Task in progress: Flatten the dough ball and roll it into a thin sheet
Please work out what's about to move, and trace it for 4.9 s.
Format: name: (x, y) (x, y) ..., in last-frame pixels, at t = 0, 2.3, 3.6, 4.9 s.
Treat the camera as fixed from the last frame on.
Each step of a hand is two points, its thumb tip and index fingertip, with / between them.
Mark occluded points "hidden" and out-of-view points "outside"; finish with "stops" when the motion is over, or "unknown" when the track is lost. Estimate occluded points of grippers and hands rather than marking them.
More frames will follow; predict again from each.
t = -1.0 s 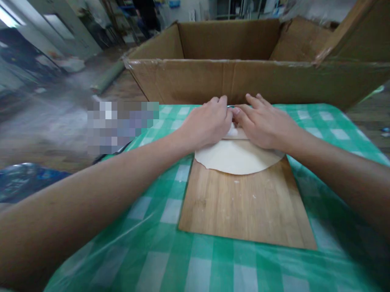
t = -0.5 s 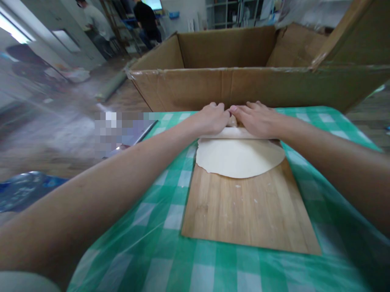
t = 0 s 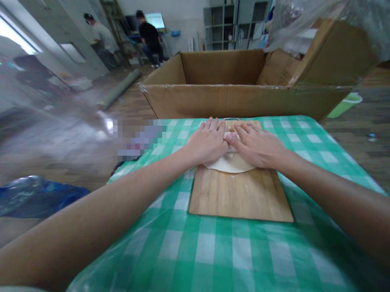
wooden rolling pin: (232, 147) (235, 133) (229, 153) (229, 132)
left hand: (228, 138)/(226, 128) (226, 102)/(223, 102) (223, 148)/(223, 140) (218, 114)/(223, 106)

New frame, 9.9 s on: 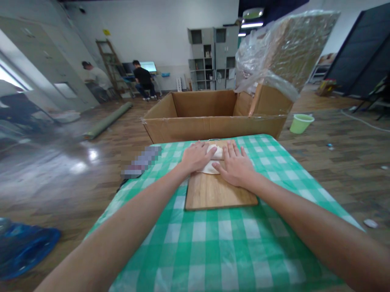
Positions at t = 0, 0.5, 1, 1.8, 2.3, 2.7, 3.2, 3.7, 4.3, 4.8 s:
flat white dough sheet: (213, 160) (213, 160) (212, 161) (217, 160) (207, 147) (211, 142) (246, 169) (235, 175) (225, 173) (223, 176)
wooden rolling pin: (215, 159) (217, 169) (217, 172) (220, 176) (220, 216) (217, 215) (223, 214) stops
left hand: (214, 152)/(214, 150) (206, 172)/(208, 166) (198, 157)/(192, 158) (202, 161)/(196, 161) (198, 135)/(195, 137) (203, 128)/(200, 131) (248, 183)/(246, 184) (224, 154)/(221, 148) (217, 149)/(218, 150) (217, 152)/(216, 153)
right hand: (214, 164)/(224, 147) (215, 195)/(220, 173) (227, 174)/(225, 173) (246, 183)/(243, 179) (248, 219)/(244, 218) (240, 222)/(245, 213) (247, 151)/(238, 166) (239, 158)/(236, 158) (221, 159)/(224, 160) (218, 154)/(218, 154)

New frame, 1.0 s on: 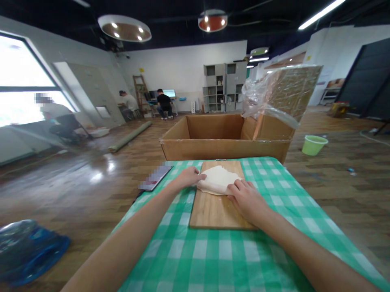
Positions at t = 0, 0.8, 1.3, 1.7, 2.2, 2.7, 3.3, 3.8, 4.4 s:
flat white dough sheet: (218, 180) (223, 180) (214, 167) (217, 163) (248, 191) (239, 197) (230, 194) (227, 197) (228, 200)
wooden rolling pin: (222, 192) (223, 196) (221, 237) (219, 235) (225, 235) stops
left hand: (206, 176)/(200, 177) (208, 180)/(203, 180) (206, 157)/(204, 158) (210, 153)/(207, 155) (247, 205)/(247, 206) (228, 175)/(226, 169) (222, 171)/(223, 171) (222, 173)/(221, 173) (220, 172)/(221, 176)
right hand: (231, 195)/(229, 193) (246, 205)/(244, 201) (248, 242)/(244, 241) (241, 246)/(246, 236) (248, 174)/(240, 187) (240, 180)/(239, 179) (225, 180)/(228, 181) (223, 174)/(223, 175) (228, 177)/(223, 178)

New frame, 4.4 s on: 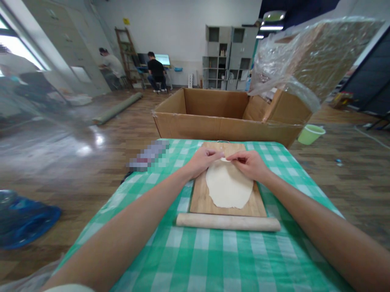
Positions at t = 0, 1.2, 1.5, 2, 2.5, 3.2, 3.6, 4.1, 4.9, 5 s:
flat white dough sheet: (229, 184) (228, 182) (228, 184) (226, 175) (228, 178) (227, 181) (228, 183) (229, 176) (232, 176) (232, 174)
left hand: (225, 154)/(225, 159) (227, 158)/(225, 161) (228, 160)/(227, 160) (222, 152)/(219, 156) (227, 165)/(227, 152) (224, 150)/(224, 159) (222, 146)/(217, 160) (222, 146)/(216, 160) (221, 146)/(222, 157) (220, 145)/(222, 155)
right hand: (233, 161)/(226, 161) (231, 157)/(232, 162) (229, 160)/(227, 161) (228, 163)/(227, 161) (229, 163)/(227, 149) (227, 156)/(232, 166) (230, 152)/(233, 164) (232, 150)/(235, 162) (237, 142)/(240, 157) (239, 141)/(243, 157)

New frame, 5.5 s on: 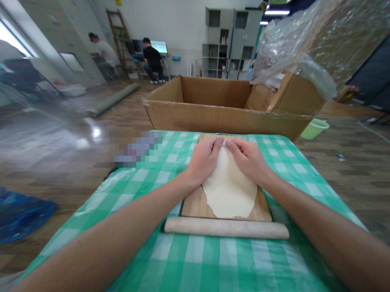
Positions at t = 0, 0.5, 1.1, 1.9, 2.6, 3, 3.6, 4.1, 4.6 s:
flat white dough sheet: (229, 183) (231, 176) (232, 179) (234, 181) (236, 182) (236, 182) (236, 166) (229, 166) (233, 155)
left hand: (222, 138)/(223, 151) (219, 133)/(219, 150) (230, 143)/(231, 155) (233, 145)/(235, 153) (235, 144)/(228, 153) (230, 139)/(234, 150) (227, 141)/(226, 152) (221, 134)/(214, 149) (229, 141)/(225, 153)
right hand: (227, 141)/(228, 155) (235, 135)/(237, 152) (231, 139)/(230, 152) (229, 141)/(230, 151) (229, 141)/(237, 154) (230, 140)/(238, 153) (245, 130)/(246, 143) (226, 154)/(224, 149) (231, 141)/(231, 142)

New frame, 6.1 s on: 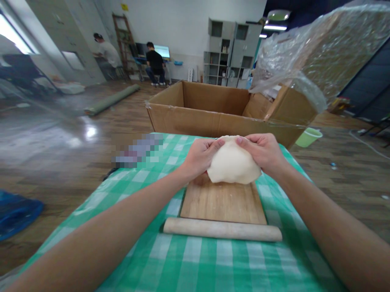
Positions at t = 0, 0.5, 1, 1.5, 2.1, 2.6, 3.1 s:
flat white dough sheet: (233, 161) (230, 166) (231, 163) (237, 160) (231, 175) (235, 169) (236, 172)
left hand: (227, 140)/(223, 155) (229, 136)/(224, 156) (231, 138)/(226, 153) (226, 130)/(225, 151) (227, 141)/(227, 153) (231, 142)/(229, 156) (228, 140)/(225, 156)
right hand: (234, 141)/(234, 148) (230, 141)/(233, 154) (237, 135)/(235, 146) (247, 128)/(249, 145) (224, 149)/(234, 159) (234, 137)/(240, 156) (227, 144)/(235, 159)

